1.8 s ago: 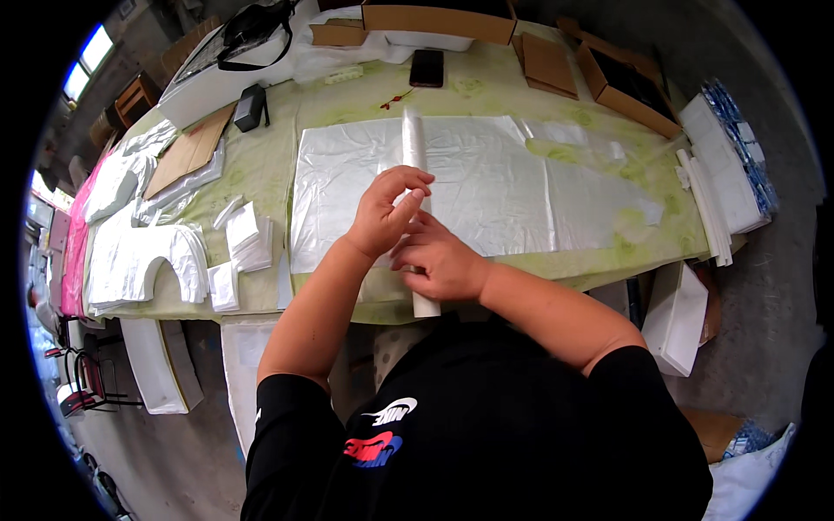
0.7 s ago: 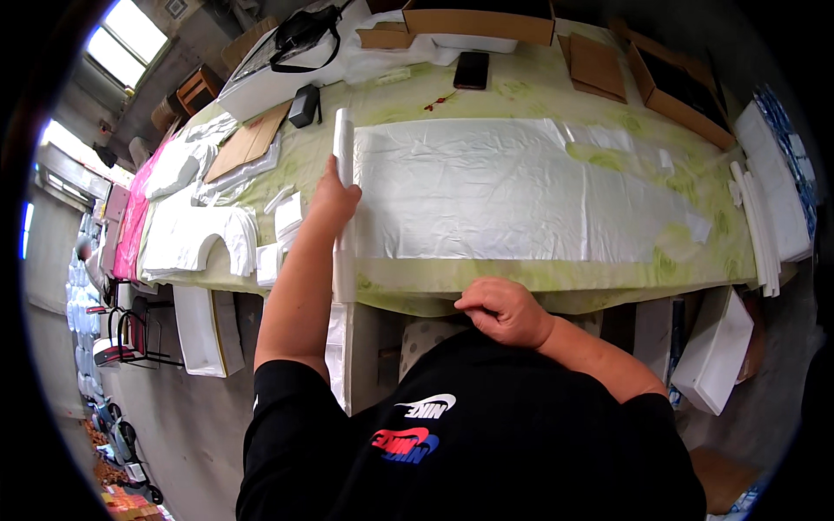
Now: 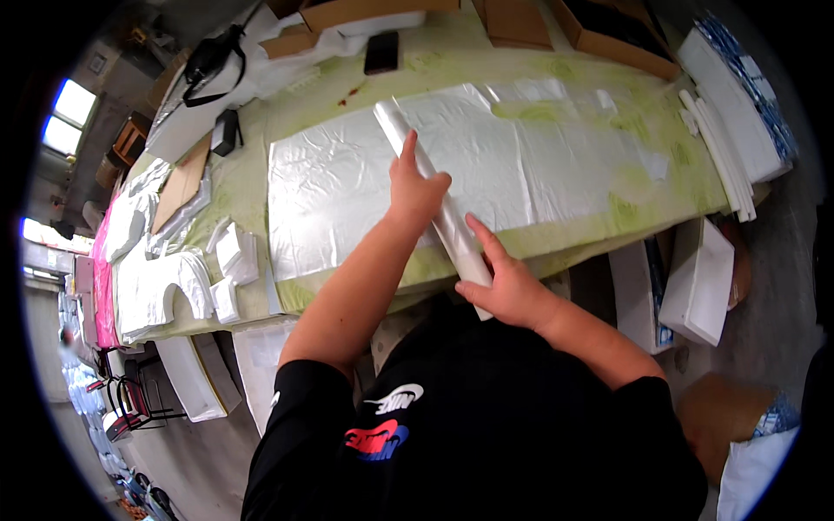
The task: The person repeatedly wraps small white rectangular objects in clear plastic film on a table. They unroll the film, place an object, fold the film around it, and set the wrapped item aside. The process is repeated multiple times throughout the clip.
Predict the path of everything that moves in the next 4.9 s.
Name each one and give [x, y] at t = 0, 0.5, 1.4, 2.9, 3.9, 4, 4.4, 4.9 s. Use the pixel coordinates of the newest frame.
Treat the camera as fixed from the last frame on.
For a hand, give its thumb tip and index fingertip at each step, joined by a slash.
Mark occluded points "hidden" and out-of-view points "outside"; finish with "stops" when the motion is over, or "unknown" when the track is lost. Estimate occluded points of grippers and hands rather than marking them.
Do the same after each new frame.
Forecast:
white foam tube: [437, 208] [455, 216] [451, 202] [584, 334] [509, 163] [502, 169] [509, 144] [530, 142]
translucent plastic film sheet: [429, 195] [447, 201] [446, 190] [469, 194] [468, 209] [470, 210] [472, 218] [472, 227]
left hand: [440, 176]/[406, 131] [453, 181]/[454, 132] [421, 120]/[406, 102] [414, 137]/[403, 125] [472, 263]/[505, 230] [475, 261]/[506, 228] [457, 280]/[485, 225] [451, 280]/[485, 228]
right hand: [460, 286]/[468, 214] [478, 303]/[470, 238] [496, 304]/[492, 239] [619, 403]/[618, 379] [587, 213]/[590, 183] [586, 215]/[588, 184] [565, 199]/[560, 159] [503, 271]/[475, 257]

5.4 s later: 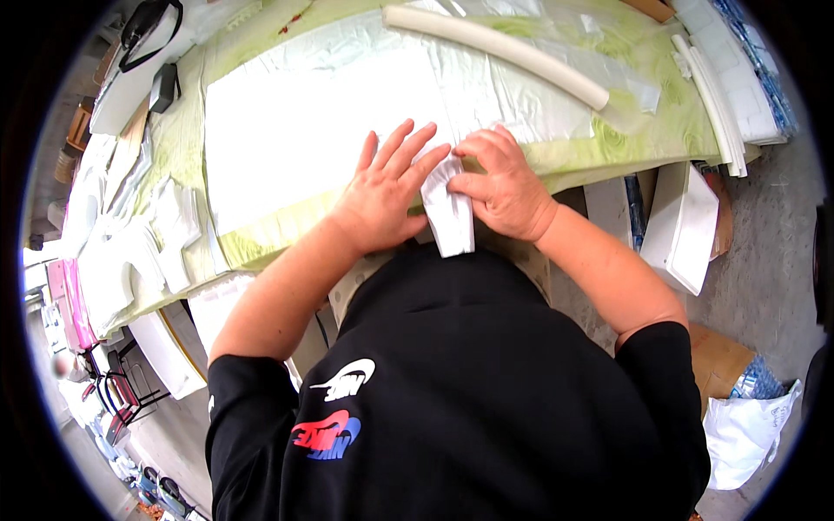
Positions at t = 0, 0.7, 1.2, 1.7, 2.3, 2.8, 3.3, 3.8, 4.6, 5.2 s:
translucent plastic film sheet: [444, 189] [413, 101] [410, 104] [454, 166] [462, 184] [461, 133] [465, 127] [456, 132] [369, 240] [176, 265]
left hand: [422, 210]/[444, 146] [421, 157]/[413, 155] [450, 163]/[430, 97] [423, 220]/[462, 170] [426, 192]/[444, 166] [430, 155]/[423, 153] [449, 155]/[461, 108] [435, 238]/[438, 209] [403, 228]/[384, 193] [175, 271]/[153, 252]
right hand: [466, 193]/[459, 187] [432, 113]/[451, 114] [432, 106]/[448, 103] [481, 237]/[478, 198] [478, 188]/[468, 169] [468, 151]/[483, 155] [472, 145]/[484, 148] [474, 146]/[478, 111] [431, 194]/[430, 177] [418, 203]/[413, 190]

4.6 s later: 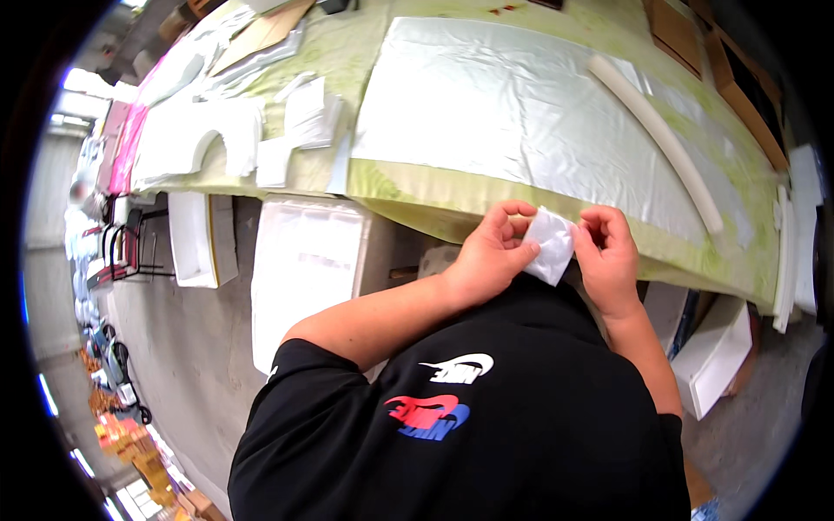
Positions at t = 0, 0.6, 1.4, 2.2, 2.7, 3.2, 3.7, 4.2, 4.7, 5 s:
white foam tube: [666, 138] [666, 138] [654, 154] [719, 190] stops
translucent plastic film sheet: [549, 245] [271, 162] stops
translucent plastic film sheet: [554, 120] [554, 120] [554, 120] [543, 128] [532, 126] [540, 124] [540, 124] [559, 127] [577, 124] [585, 136]
left hand: [536, 245]/[531, 206] [260, 168]/[245, 138] [496, 173]/[511, 148] [664, 225]/[663, 202] [669, 205]/[661, 197] [672, 199]/[664, 196] [672, 196]/[662, 192] [674, 177]/[668, 182] [720, 169]/[705, 163] [702, 125]/[697, 118]
right hand: [574, 230]/[580, 215] [560, 231]/[561, 218] [650, 243]/[668, 202] [641, 263]/[651, 246] [650, 270]/[659, 255] [673, 236]/[686, 221] [680, 231]/[697, 221] [685, 192]/[693, 174] [697, 188]/[710, 162] [721, 190]/[738, 182]

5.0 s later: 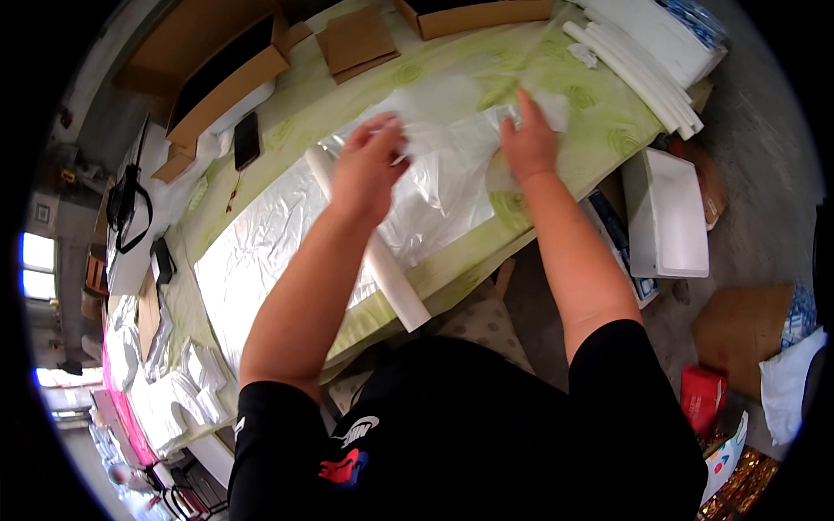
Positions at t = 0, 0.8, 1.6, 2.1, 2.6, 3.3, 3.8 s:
white foam tube: [371, 245] [371, 245] [350, 246] [332, 263] [328, 270] [329, 265] [311, 279]
translucent plastic film sheet: [384, 195] [360, 238] [352, 233] [347, 229] [361, 231] [341, 235] [302, 268]
left hand: [386, 125]/[385, 121] [290, 241]/[264, 218] [339, 261]/[332, 212] [341, 277]/[336, 251] [336, 293]/[338, 268] [334, 282]/[301, 240] [291, 281]/[304, 266]
right hand: [498, 119]/[506, 91] [472, 142]/[466, 124] [386, 331]/[366, 311] [361, 248]/[343, 223] [432, 95]/[461, 72] [341, 207]/[329, 165] [310, 317]/[298, 317]

